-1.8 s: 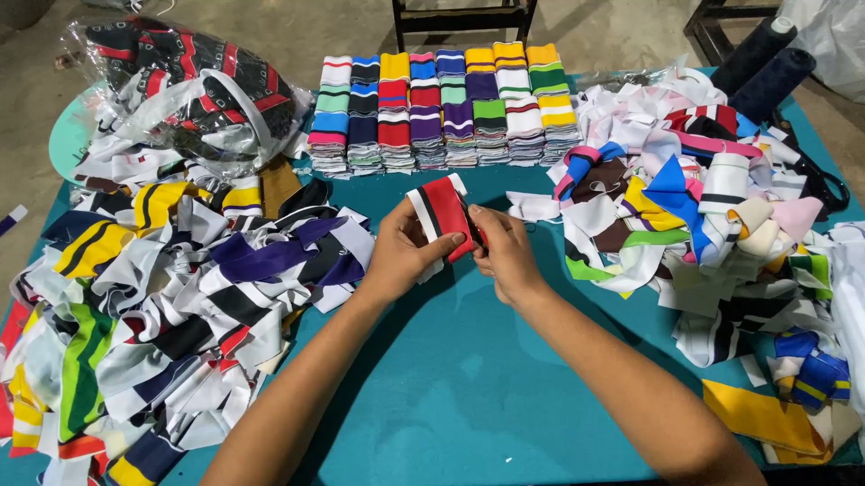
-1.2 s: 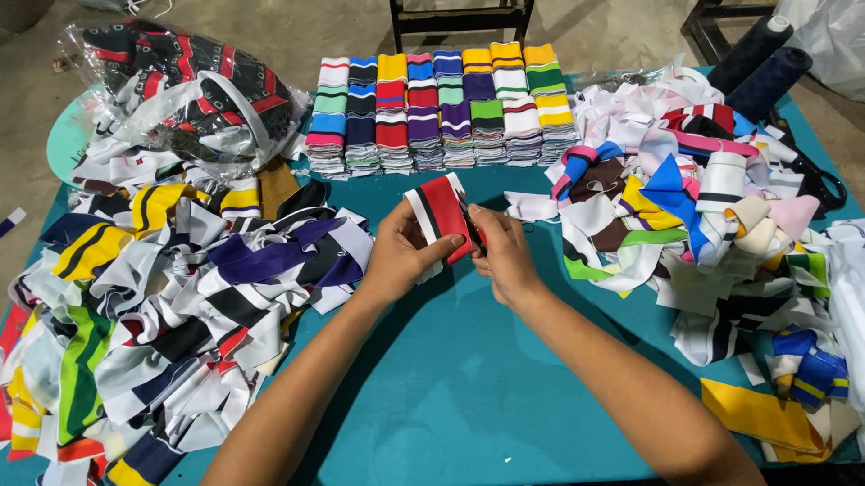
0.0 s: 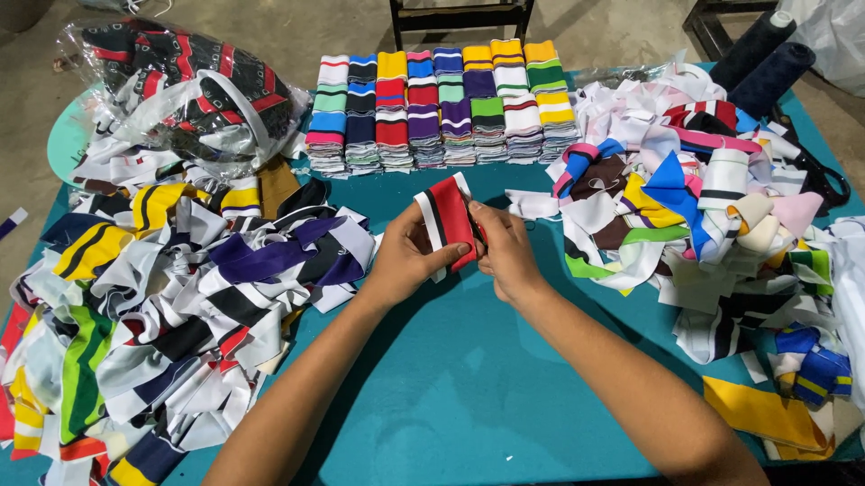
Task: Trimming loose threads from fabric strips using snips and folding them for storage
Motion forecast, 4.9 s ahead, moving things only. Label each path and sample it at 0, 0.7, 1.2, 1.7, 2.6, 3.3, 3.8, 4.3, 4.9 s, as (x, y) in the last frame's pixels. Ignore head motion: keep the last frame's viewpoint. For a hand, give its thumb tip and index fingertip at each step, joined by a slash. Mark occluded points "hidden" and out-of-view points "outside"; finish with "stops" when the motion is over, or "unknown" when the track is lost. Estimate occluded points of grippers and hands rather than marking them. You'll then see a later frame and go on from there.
red, white and black striped fabric strip: (446, 220) (445, 219) (447, 220) (450, 223) (452, 226) (454, 229) (426, 227) (441, 232) (418, 216)
red and green thread snips: (476, 225) (475, 221) (476, 222) (477, 223) (479, 226) (479, 225) (486, 206) (480, 206) (491, 201)
left hand: (475, 247)/(461, 211) (477, 245)/(464, 207) (473, 253)/(462, 215) (474, 255)/(463, 216) (467, 266)/(461, 218) (468, 275)/(461, 217) (454, 259)/(435, 176) (467, 274)/(469, 204) (410, 193)/(413, 222)
right hand: (467, 199)/(471, 236) (468, 200)/(472, 240) (468, 195)/(470, 234) (468, 199)/(471, 237) (471, 199)/(473, 238) (469, 200)/(474, 237) (491, 189)/(481, 218) (454, 221)/(455, 204) (468, 217)/(468, 211)

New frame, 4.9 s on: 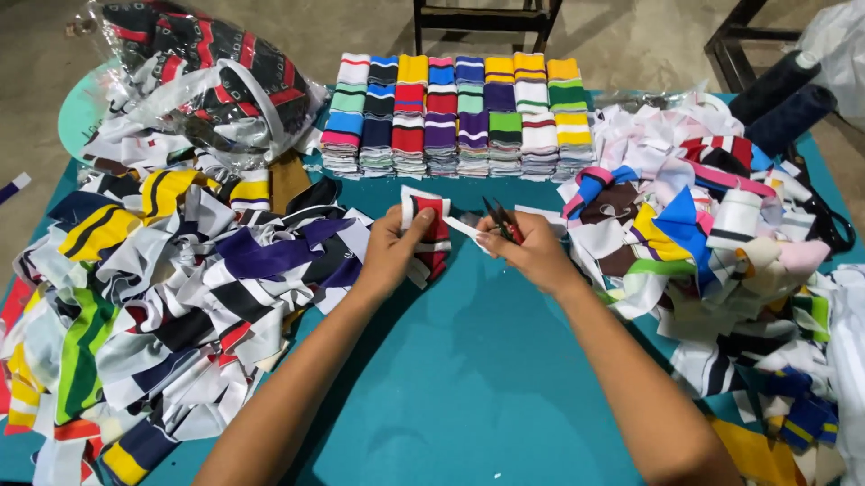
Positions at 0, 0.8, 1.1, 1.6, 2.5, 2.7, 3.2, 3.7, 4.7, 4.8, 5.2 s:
red, white and black striped fabric strip: (428, 231) (456, 238) (461, 239) (427, 224) (445, 226) (441, 226) (443, 230) stops
red and green thread snips: (503, 223) (496, 219) (504, 208) (477, 219) (470, 230) (466, 229) (469, 238) stops
left hand: (422, 206)/(423, 235) (450, 209)/(453, 237) (473, 233)/(468, 227) (428, 208)/(425, 204) (462, 211)/(452, 215) (458, 213)/(452, 218) (444, 220)/(442, 222) (444, 221)/(446, 221) (450, 221)/(449, 218) (451, 225)/(447, 221) (455, 228)/(449, 220)
right hand: (478, 236)/(478, 231) (480, 223)/(496, 249) (479, 228)/(480, 221) (488, 202)/(466, 230) (470, 217)/(474, 260) (469, 216)/(471, 259) (473, 226)/(474, 267) stops

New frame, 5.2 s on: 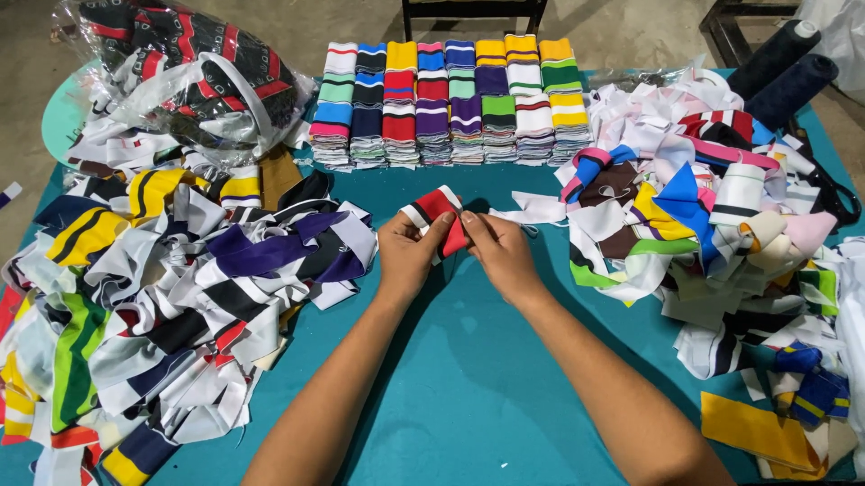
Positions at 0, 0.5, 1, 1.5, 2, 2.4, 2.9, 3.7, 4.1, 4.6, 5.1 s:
red, white and black striped fabric strip: (438, 219) (441, 217) (442, 216) (442, 216) (445, 216) (446, 215) (447, 217) (451, 220) (450, 218) (454, 223) (458, 224)
red and green thread snips: (462, 221) (464, 221) (467, 222) (469, 225) (471, 224) (470, 222) (472, 222) (474, 224) (474, 221) (477, 225) (480, 225)
left hand: (446, 216)/(440, 208) (459, 209)/(452, 206) (465, 209)/(457, 203) (462, 209)/(453, 207) (461, 212)/(452, 210) (466, 211)/(456, 205) (463, 216)/(453, 210) (470, 223)/(460, 213) (470, 220)/(459, 216) (474, 236)/(464, 223) (477, 241)/(467, 224)
right hand: (460, 211)/(464, 255) (463, 209)/(465, 252) (464, 207)/(466, 249) (468, 209)/(469, 251) (468, 207)/(467, 247) (469, 209)/(469, 248) (471, 208)/(474, 249) (469, 203)/(473, 242) stops

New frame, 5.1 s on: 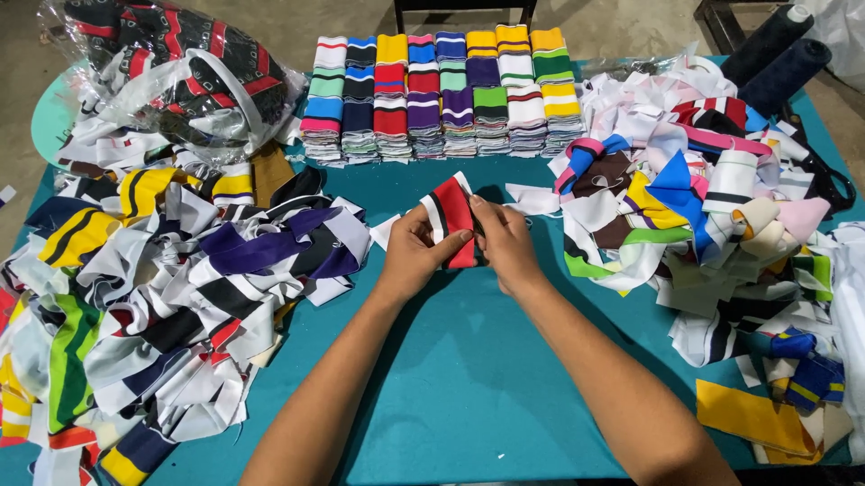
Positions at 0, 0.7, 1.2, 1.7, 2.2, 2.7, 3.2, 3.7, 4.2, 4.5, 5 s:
red, white and black striped fabric strip: (451, 217) (430, 205) (426, 226) (434, 226) (427, 215) (424, 212) (427, 213) (436, 212) stops
red and green thread snips: (474, 219) (514, 185) (489, 203) (503, 193) (492, 182) (473, 219) (458, 222) (463, 220) stops
left hand: (471, 234)/(461, 218) (450, 212)/(441, 188) (428, 195)/(436, 203) (428, 198)/(436, 217) (413, 182)/(421, 202) (419, 191)/(415, 180) (423, 193)/(415, 177) (436, 198)/(429, 185) (451, 214)/(432, 175) (455, 214)/(435, 175) (447, 211)/(427, 174)
right hand: (469, 197)/(471, 233) (503, 181)/(493, 197) (465, 225)/(465, 211) (481, 209)/(478, 209) (500, 178)/(477, 199) (472, 205)/(462, 227) (458, 212)/(464, 258) (461, 207)/(470, 260) (462, 201)/(469, 251) (461, 200)/(467, 250) (464, 200)/(470, 245)

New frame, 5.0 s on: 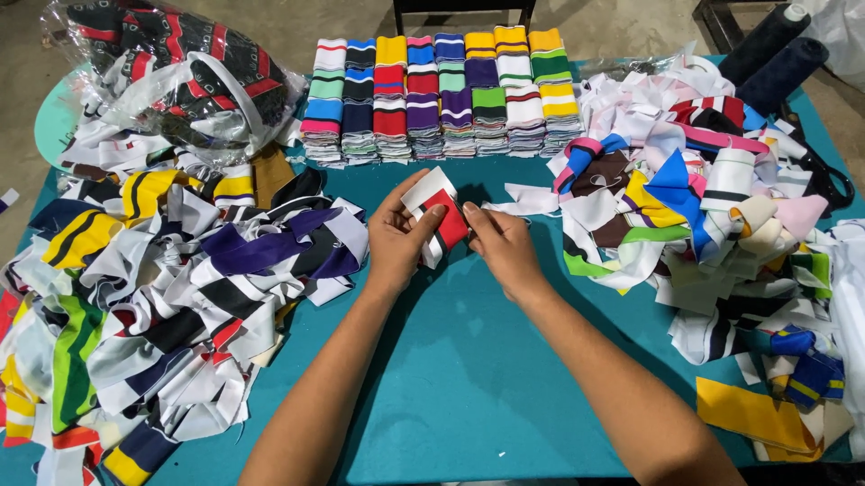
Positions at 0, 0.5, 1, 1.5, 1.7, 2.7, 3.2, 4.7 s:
red, white and black striped fabric strip: (439, 215) (443, 217) (442, 216) (446, 219) (446, 219) (450, 225) (450, 225) (427, 228)
red and green thread snips: (465, 216) (466, 218) (466, 218) (467, 217) (466, 217) (469, 217) (470, 215) (500, 205)
left hand: (445, 211)/(425, 175) (449, 213)/(431, 173) (448, 212)/(429, 171) (455, 219)/(435, 174) (453, 219)/(433, 173) (455, 223)/(438, 176) (462, 223)/(447, 180) (425, 198)/(419, 177)
right hand: (462, 200)/(468, 245) (465, 202)/(470, 247) (469, 204)/(472, 243) (462, 201)/(467, 241) (463, 201)/(467, 241) (470, 202)/(473, 240) (473, 204)/(474, 239) (504, 185)/(491, 215)

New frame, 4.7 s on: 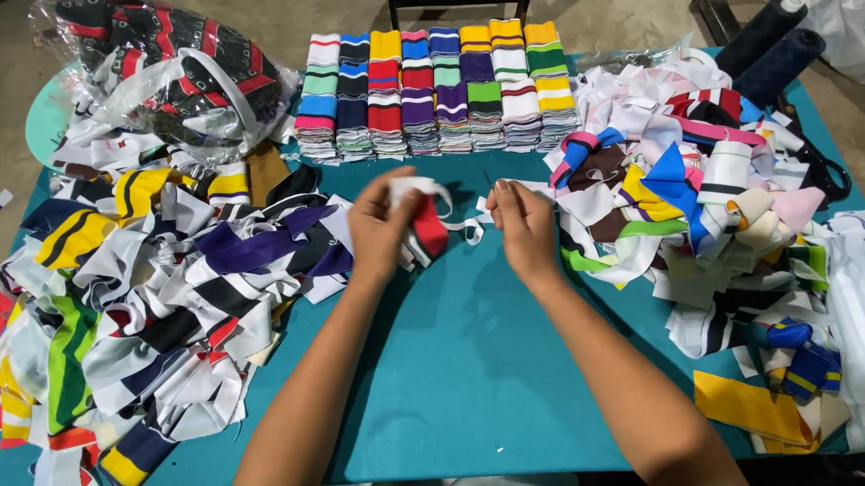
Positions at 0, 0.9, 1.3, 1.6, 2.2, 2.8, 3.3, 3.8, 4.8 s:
red, white and black striped fabric strip: (424, 224) (425, 246) (436, 234) (425, 227) (425, 210) (472, 167) (456, 167) (454, 198) (430, 209)
red and green thread snips: (497, 200) (442, 270) stops
thin white fabric trimming: (462, 223) (473, 218) (467, 209) (489, 201) (578, 87) hidden hidden hidden hidden
left hand: (422, 194)/(415, 173) (448, 202)/(448, 189) (458, 223)/(463, 210) (455, 218)/(456, 196) (442, 184)/(447, 168) (461, 239)/(453, 244) (442, 180)/(457, 174) (398, 132)/(385, 190) (425, 164)/(426, 197)
right hand: (501, 180)/(488, 210) (479, 214)/(470, 204) (462, 224)/(460, 186) (491, 208)/(475, 187) (565, 108)/(574, 48) (501, 98)/(504, 96) (520, 85)/(493, 140) (446, 163)/(424, 176) (440, 175)/(435, 163)

